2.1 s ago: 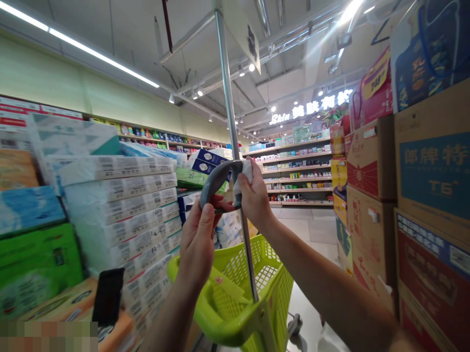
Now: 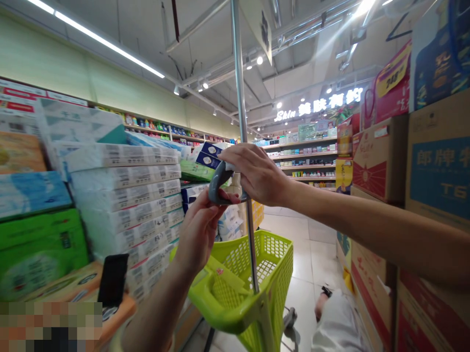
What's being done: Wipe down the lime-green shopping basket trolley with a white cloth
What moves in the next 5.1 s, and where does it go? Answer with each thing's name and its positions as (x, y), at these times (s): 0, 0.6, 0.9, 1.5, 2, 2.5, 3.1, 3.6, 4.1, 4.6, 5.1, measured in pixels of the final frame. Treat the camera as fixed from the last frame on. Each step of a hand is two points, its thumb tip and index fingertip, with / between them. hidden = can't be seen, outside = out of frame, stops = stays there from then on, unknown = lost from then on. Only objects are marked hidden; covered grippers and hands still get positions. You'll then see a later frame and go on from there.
white cloth: (228, 164) (234, 193) (235, 203) (231, 201) (239, 191) (249, 220) (255, 281) (249, 285) (241, 284) (240, 293) (238, 292)
left hand: (220, 210)/(228, 197) (221, 199)/(230, 197) (218, 196)/(224, 183) (220, 198)/(223, 184) (232, 199)/(229, 196) (229, 199)/(224, 198) (251, 260)/(248, 248) (241, 268)/(241, 256) (236, 273)/(235, 257) (236, 294)/(227, 267) (239, 298)/(221, 272)
right hand: (243, 169)/(216, 159) (248, 206)/(228, 194) (237, 211)/(220, 188) (228, 204)/(214, 172) (253, 196)/(236, 188) (257, 235)/(245, 220) (254, 288)/(249, 264) (250, 296)/(243, 270) (242, 291)/(239, 267) (239, 301)/(238, 271) (239, 318)/(236, 278)

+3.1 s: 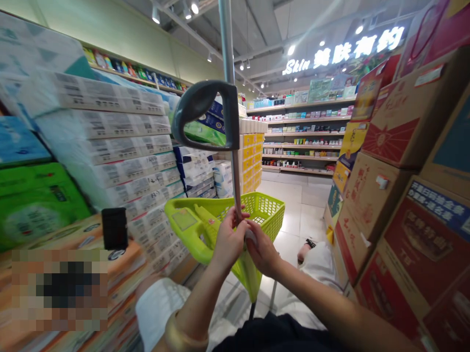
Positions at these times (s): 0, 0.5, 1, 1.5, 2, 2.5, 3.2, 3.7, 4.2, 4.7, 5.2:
white cloth: (250, 236) (243, 238) (236, 237) (235, 244) (232, 244) (233, 247) (235, 247) (234, 243) (227, 247) (221, 246) (227, 248)
left hand: (247, 218)/(244, 207) (236, 224)/(237, 213) (230, 228)/(230, 214) (230, 245)/(222, 222) (233, 249)/(216, 227) (231, 249)/(217, 232) (228, 255)/(213, 229) (227, 262)/(216, 231) (223, 261)/(215, 231) (218, 249)/(203, 231) (220, 248)/(205, 230)
right hand: (248, 241)/(244, 221) (244, 247)/(238, 226) (237, 242)/(234, 223) (234, 250)/(233, 226) (233, 264)/(231, 232) (226, 264)/(222, 260) (234, 252)/(227, 241) (235, 244)/(231, 229) (227, 254)/(216, 242) (223, 263)/(217, 246) (228, 264)/(220, 246)

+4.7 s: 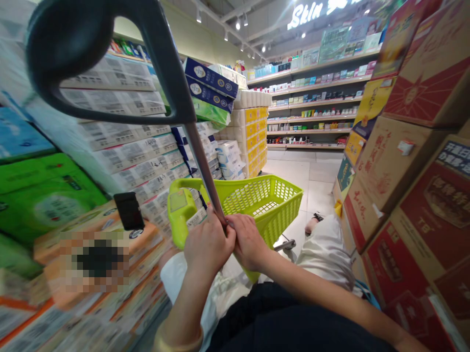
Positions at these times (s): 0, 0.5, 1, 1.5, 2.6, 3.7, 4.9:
white cloth: (228, 222) (234, 224) (239, 226) (242, 223) (234, 224) (237, 226) (241, 222)
right hand: (231, 237)/(224, 223) (236, 238)/(227, 222) (244, 235)/(233, 220) (246, 233)/(234, 219) (233, 229)/(225, 227) (240, 231)/(227, 224) (244, 233)/(232, 220)

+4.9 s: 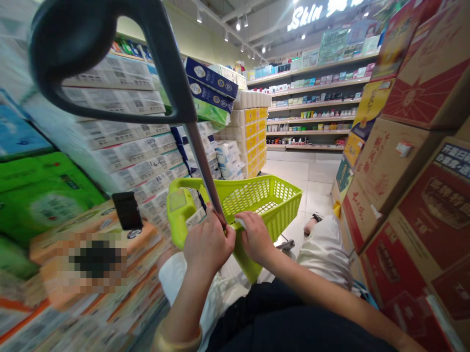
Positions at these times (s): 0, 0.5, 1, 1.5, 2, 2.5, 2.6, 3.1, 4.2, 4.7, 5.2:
white cloth: (239, 222) (232, 225) (230, 225) (232, 226) (236, 224) (256, 220) (255, 220) (241, 222) (246, 224) stops
left hand: (224, 224)/(207, 206) (222, 224)/(208, 209) (223, 224)/(208, 208) (223, 224)/(208, 209) (219, 226)/(210, 217) (199, 226)/(180, 205) (216, 234)/(213, 213) (239, 237)/(241, 229) stops
right hand: (243, 233)/(231, 220) (240, 235)/(228, 222) (237, 236)/(226, 223) (241, 236)/(227, 222) (243, 235)/(230, 221) (260, 227)/(250, 217) (260, 228)/(251, 218) (246, 228)/(237, 221) (251, 230)/(241, 220) stops

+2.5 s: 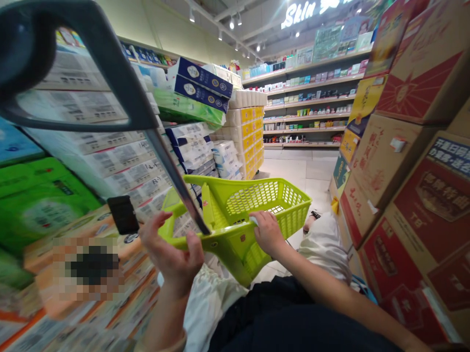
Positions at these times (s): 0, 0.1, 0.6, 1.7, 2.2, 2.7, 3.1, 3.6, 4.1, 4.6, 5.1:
white cloth: (254, 220) (253, 221) (239, 222) (245, 224) stops
left hand: (196, 229)/(175, 209) (214, 236)/(209, 215) (238, 238)/(239, 230) stops
right hand: (259, 227)/(248, 218) (259, 228)/(249, 218) (244, 229)/(235, 222) (249, 231)/(239, 221) (250, 232)/(240, 221) (250, 232)/(240, 222) (250, 232)/(240, 221) (250, 233)/(239, 221) (250, 233)/(238, 221) (247, 233)/(235, 222) (251, 234)/(239, 221)

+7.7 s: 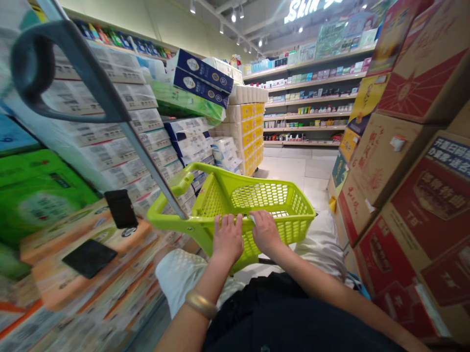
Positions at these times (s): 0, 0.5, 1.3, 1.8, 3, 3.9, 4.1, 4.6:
white cloth: (253, 218) (260, 218) (245, 219) (241, 219) (240, 218) (260, 219) stops
left hand: (239, 236)/(241, 216) (234, 231)/(238, 215) stops
right hand: (258, 226)/(249, 214) (263, 226)/(255, 215) (251, 228)/(242, 217) (247, 226)/(238, 217) (246, 223)/(238, 216) (265, 224)/(256, 214) (258, 224)/(249, 215) (262, 225)/(253, 214)

